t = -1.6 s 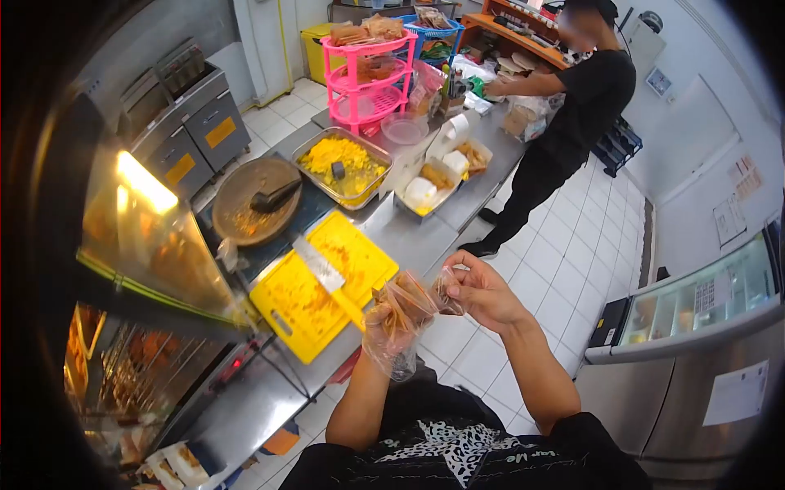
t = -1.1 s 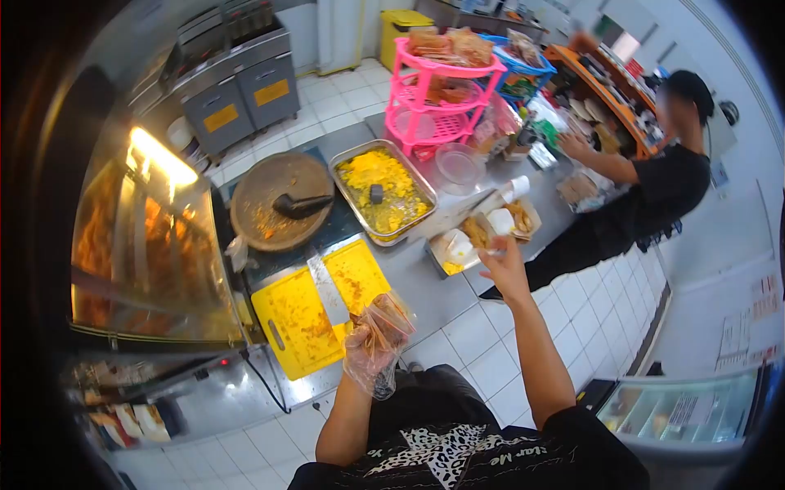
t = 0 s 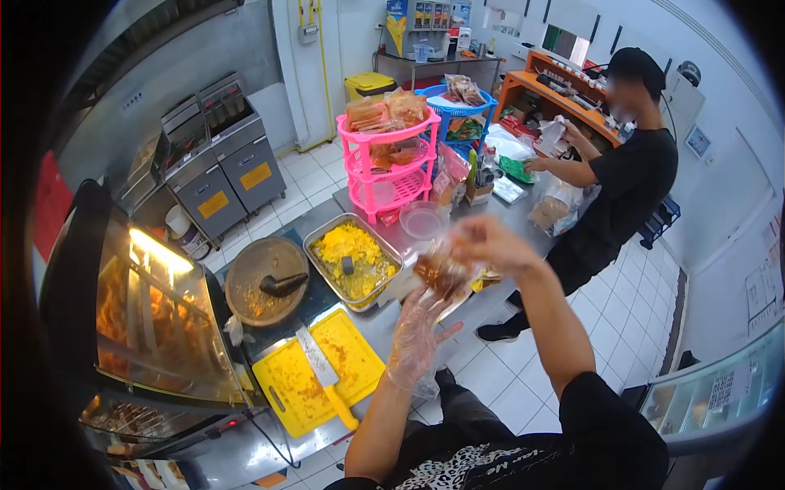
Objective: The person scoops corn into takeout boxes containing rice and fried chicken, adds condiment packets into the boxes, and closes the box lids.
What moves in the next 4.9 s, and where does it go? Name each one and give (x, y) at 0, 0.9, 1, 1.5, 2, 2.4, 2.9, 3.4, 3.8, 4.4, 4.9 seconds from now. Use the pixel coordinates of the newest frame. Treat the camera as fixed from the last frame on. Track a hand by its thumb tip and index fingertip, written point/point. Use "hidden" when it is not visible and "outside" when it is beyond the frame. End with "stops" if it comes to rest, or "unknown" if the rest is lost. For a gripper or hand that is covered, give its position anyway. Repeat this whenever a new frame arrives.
bunch of brown sauce packets: (439, 272) (452, 101) (452, 101) hidden hidden hidden hidden hidden hidden hidden hidden
brown sauce packet: hidden (457, 79) (455, 79) (447, 79) (355, 406) outside (172, 482) stops
brown sauce packet: hidden hidden hidden hidden (332, 457) outside hidden (142, 482) hidden hidden hidden
left hand: (414, 308)/(428, 286) (402, 269)/(401, 264) (399, 267)/(398, 261) (403, 265)/(374, 258) (337, 450)/(325, 447) outside unknown
right hand: (455, 256)/(450, 248) (458, 98)/(456, 95) (461, 96)/(458, 93) (448, 68)/(447, 71) (334, 436)/(337, 435) outside (155, 487)/(150, 479) outside outside outside outside

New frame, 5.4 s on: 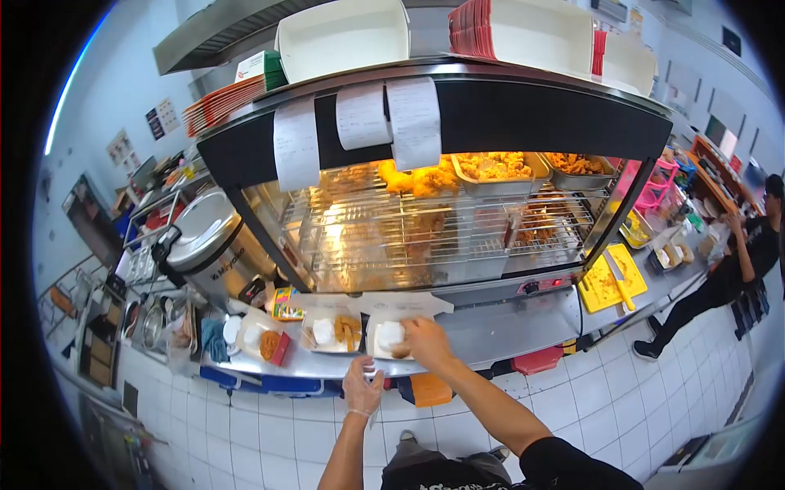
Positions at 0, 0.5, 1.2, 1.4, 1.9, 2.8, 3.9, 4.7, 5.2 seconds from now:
metal serving scoop: (627, 224) (627, 224) (627, 224) (627, 224) (631, 215) (639, 230) (635, 226) (645, 243) (544, 359)
left hand: (382, 373)/(371, 361) (602, 385)/(594, 372) (634, 251)/(631, 254) (631, 237)/(624, 238) (628, 238)/(624, 236) (631, 235)/(627, 232) (631, 235)/(626, 233) (650, 235)/(642, 238) (550, 353)/(542, 362)
right hand: (411, 336)/(407, 327) (599, 396)/(597, 389) (648, 224)/(648, 224) (631, 229)/(631, 229) (635, 224)/(634, 226) (644, 226)/(643, 230) (645, 221)/(643, 227) (658, 239)/(656, 246) (564, 350)/(563, 361)

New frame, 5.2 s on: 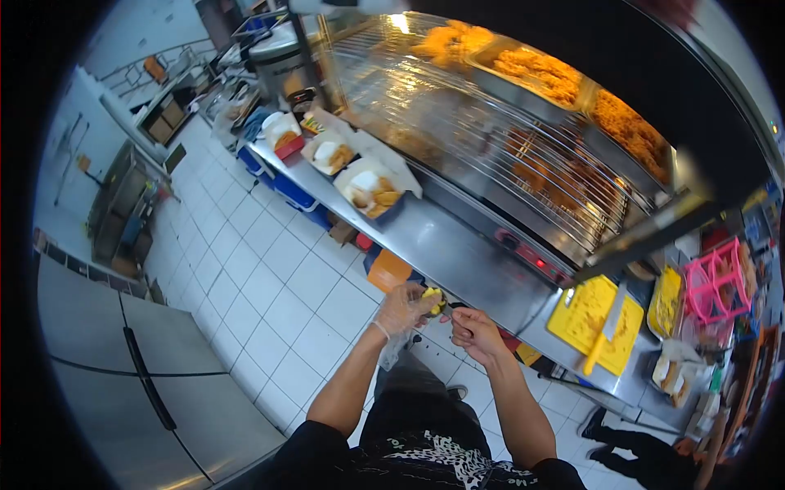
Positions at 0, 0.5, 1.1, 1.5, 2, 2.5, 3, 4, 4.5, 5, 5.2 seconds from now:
metal serving scoop: (435, 301) (352, 160) (339, 170) (353, 173) (481, 256) (667, 352) (681, 306) (669, 292) (670, 311) (688, 304) (708, 304)
left hand: (440, 297)/(432, 302) (327, 182)/(323, 168) (324, 183)/(324, 174) (334, 185)/(341, 164) (463, 278)/(486, 258) (647, 367)/(663, 351) (657, 312)/(650, 307) (657, 314)/(655, 305) (666, 314)/(663, 305) stops
right hand: (456, 312)/(446, 321) (353, 175)/(357, 172) (344, 191)/(345, 178) (356, 184)/(354, 189) (486, 280)/(479, 285) (662, 368)/(657, 371) (675, 318)/(674, 320) (673, 310)/(671, 307) (673, 319)/(669, 323) (694, 314)/(688, 316) (712, 320)/(706, 321)

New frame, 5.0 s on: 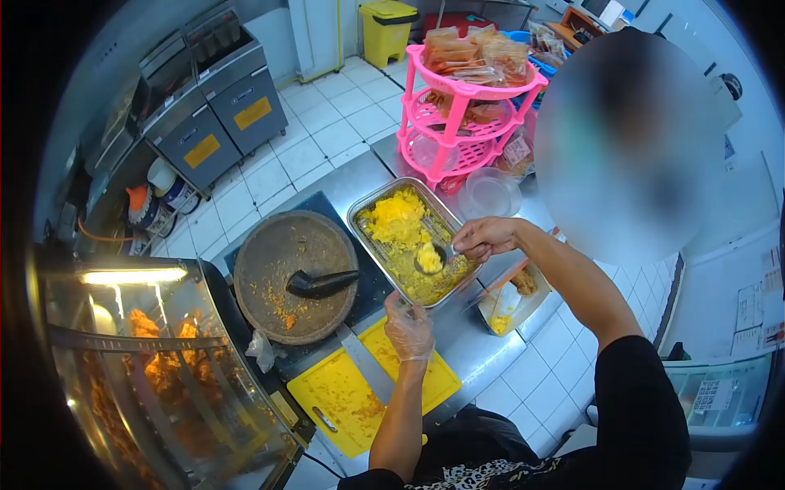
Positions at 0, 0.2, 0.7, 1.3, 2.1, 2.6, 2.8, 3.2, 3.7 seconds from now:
metal serving scoop: (430, 258) (443, 243) (384, 456) outside (202, 487) (424, 420) (429, 327) hidden hidden
left hand: (419, 301)/(401, 294) (412, 311)/(391, 301) outside outside outside outside outside outside outside
right hand: (458, 247)/(453, 260) (492, 254)/(483, 269) outside outside outside (398, 488)/(389, 481) (415, 408)/(404, 401) (381, 454)/(379, 457) outside

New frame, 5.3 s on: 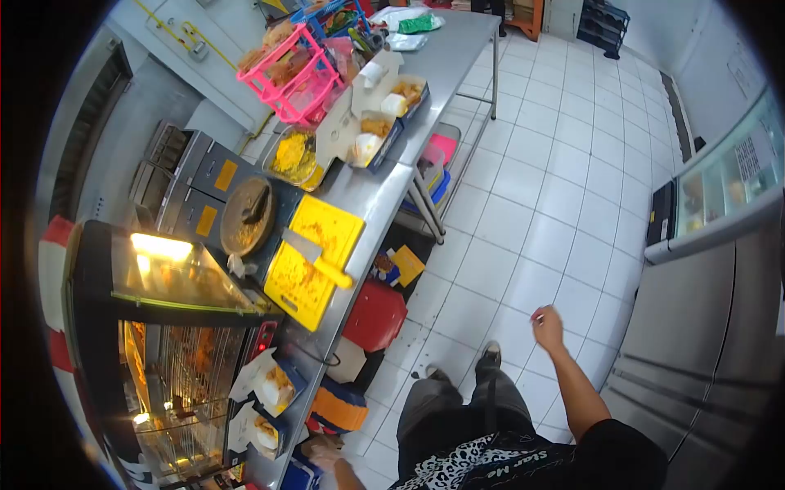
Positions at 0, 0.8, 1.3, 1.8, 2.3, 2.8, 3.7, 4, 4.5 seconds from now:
clear plastic bag: hidden hidden hidden (459, 160) (479, 168) (474, 201) (474, 234) (464, 224) (470, 221)
green seasoning packet: hidden hidden hidden (497, 187) (528, 201) (428, 78) (401, 91) stops

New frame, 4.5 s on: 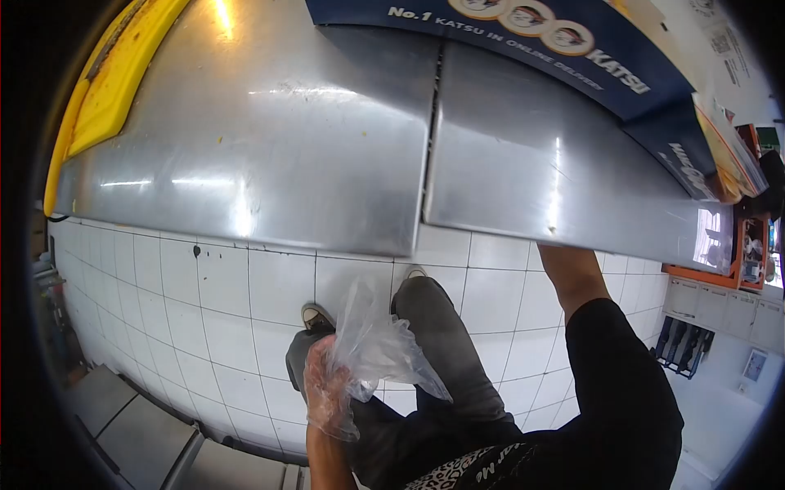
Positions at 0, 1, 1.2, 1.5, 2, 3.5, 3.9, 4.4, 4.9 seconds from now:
clear plastic bag: (378, 347) (464, 304) (484, 257) (480, 255) hidden hidden hidden hidden hidden
green seasoning packet: hidden hidden (581, 306) (543, 357) (185, 414) hidden hidden hidden hidden
green seasoning packet: hidden hidden (581, 296) (543, 343) (213, 390) hidden hidden hidden hidden
green seasoning packet: hidden hidden (582, 289) (539, 338) (189, 440) hidden hidden hidden hidden
left hand: (350, 370)/(335, 341) (446, 314)/(428, 278) (485, 191)/(470, 176) (493, 205)/(477, 187) (149, 443)/(158, 448) unknown
right hand: (524, 175)/(527, 175) (569, 173)/(561, 175) (584, 274)/(578, 274) (544, 326)/(539, 327) (165, 417)/(173, 419) unknown

